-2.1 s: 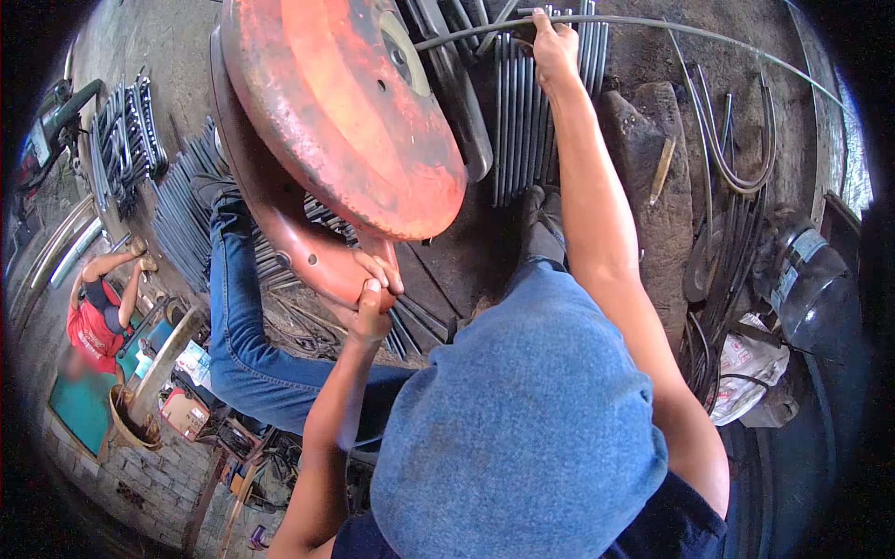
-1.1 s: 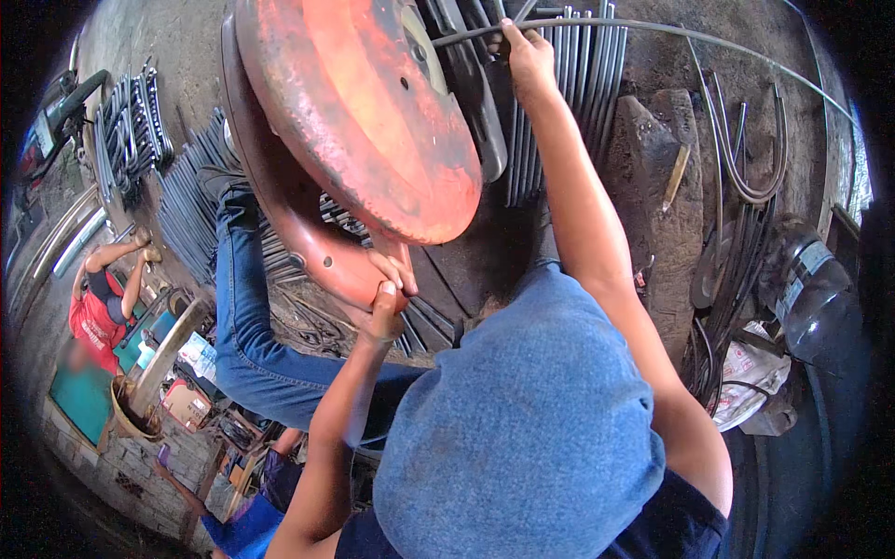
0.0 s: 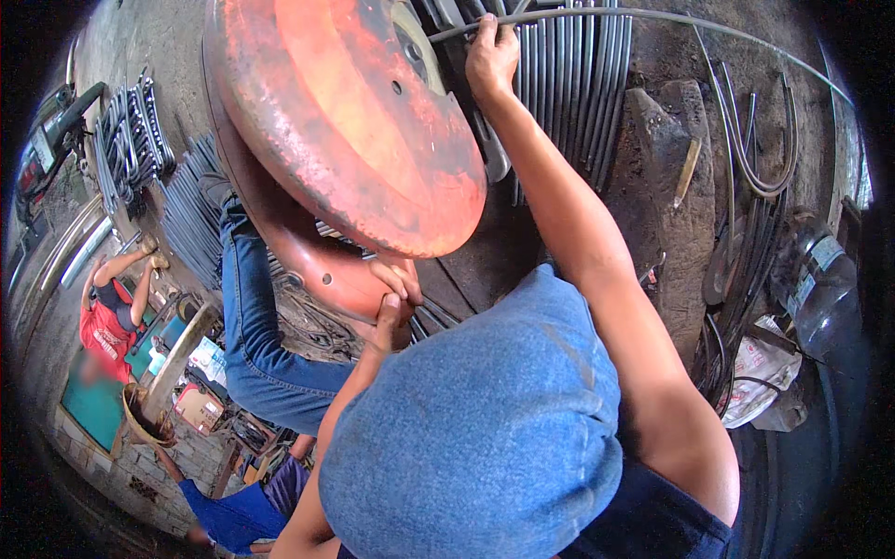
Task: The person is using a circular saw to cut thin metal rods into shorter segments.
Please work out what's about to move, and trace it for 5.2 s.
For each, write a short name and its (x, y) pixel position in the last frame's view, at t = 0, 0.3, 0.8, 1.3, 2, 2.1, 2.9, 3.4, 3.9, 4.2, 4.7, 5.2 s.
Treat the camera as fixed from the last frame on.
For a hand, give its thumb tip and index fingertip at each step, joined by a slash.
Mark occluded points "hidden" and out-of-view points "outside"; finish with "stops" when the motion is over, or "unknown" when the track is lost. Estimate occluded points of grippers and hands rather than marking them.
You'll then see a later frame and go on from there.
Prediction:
orange circular chop saw: hidden hidden hidden (354, 121) (243, 128) (227, 89) (188, 164) (207, 213) (199, 207) (204, 209) (204, 209) (277, 238)
metal vise screw handle: hidden hidden hidden hidden (436, 271) (436, 271) (476, 168) (470, 172) (471, 160) (461, 185) (464, 181) (460, 174)

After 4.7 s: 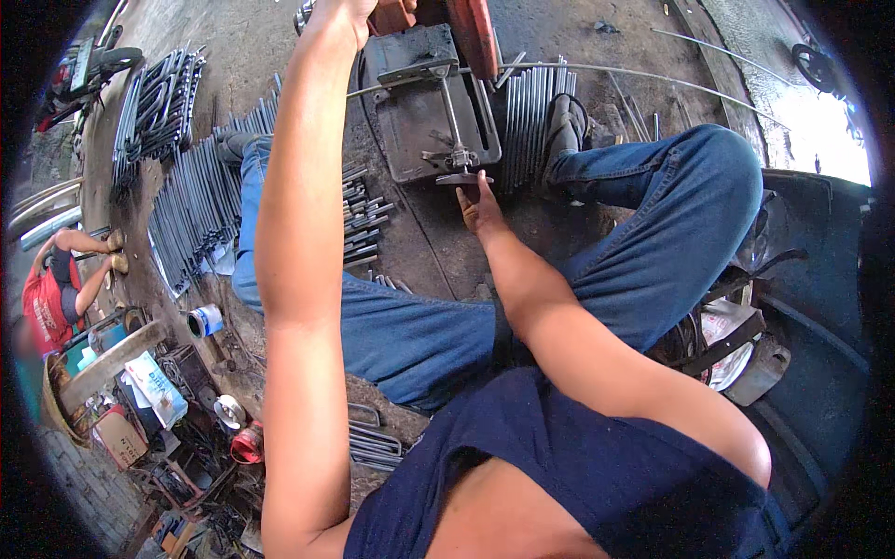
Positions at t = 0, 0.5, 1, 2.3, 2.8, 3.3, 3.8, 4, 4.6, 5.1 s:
orange circular chop saw: (447, 17) (465, 42) (465, 42) (465, 42) (465, 42) (465, 42) (465, 42) outside (430, 3) (433, 14)
left hand: outside (429, 150)/(410, 152) (471, 183)/(450, 192) (490, 176)/(476, 178) (457, 172)/(460, 181) (468, 182)/(458, 192) (356, 110)/(346, 136) outside outside outside/(406, 1)
right hand: (487, 172)/(473, 177) (485, 170)/(465, 175) (487, 176)/(470, 177) (467, 176)/(465, 179) (469, 172)/(470, 178) (479, 176)/(472, 181) (511, 77)/(520, 80) outside outside outside

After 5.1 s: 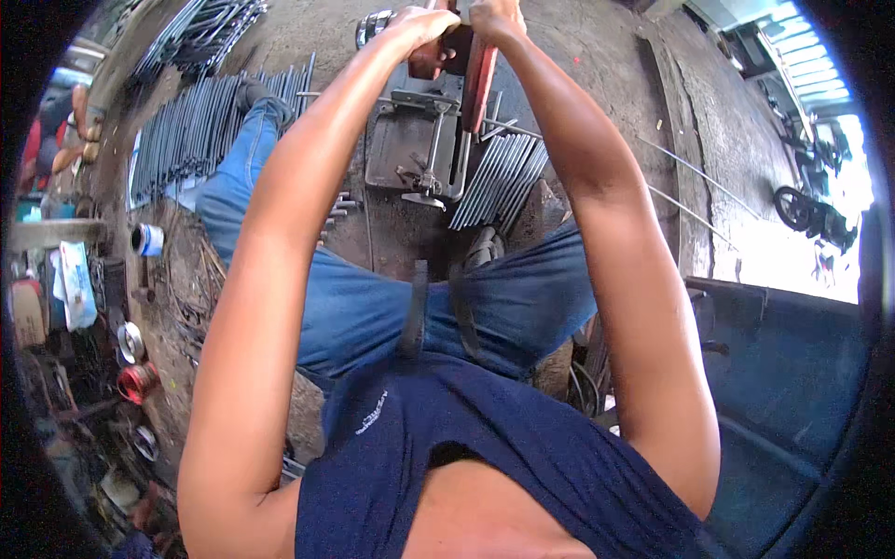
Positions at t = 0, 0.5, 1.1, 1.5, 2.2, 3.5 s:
orange circular chop saw: (459, 53) (460, 71) (461, 75) (457, 84) (446, 90) (440, 108)
left hand: (456, 27)/(445, 38) (450, 36)/(438, 45) (460, 34)/(447, 43) (453, 52)/(436, 63) (441, 107)/(430, 89) (432, 144)/(406, 109)
right hand: (473, 0)/outside (484, 4)/outside outside/(501, 8) (485, 5)/(499, 3) (475, 44)/(500, 18) (470, 70)/(492, 29)

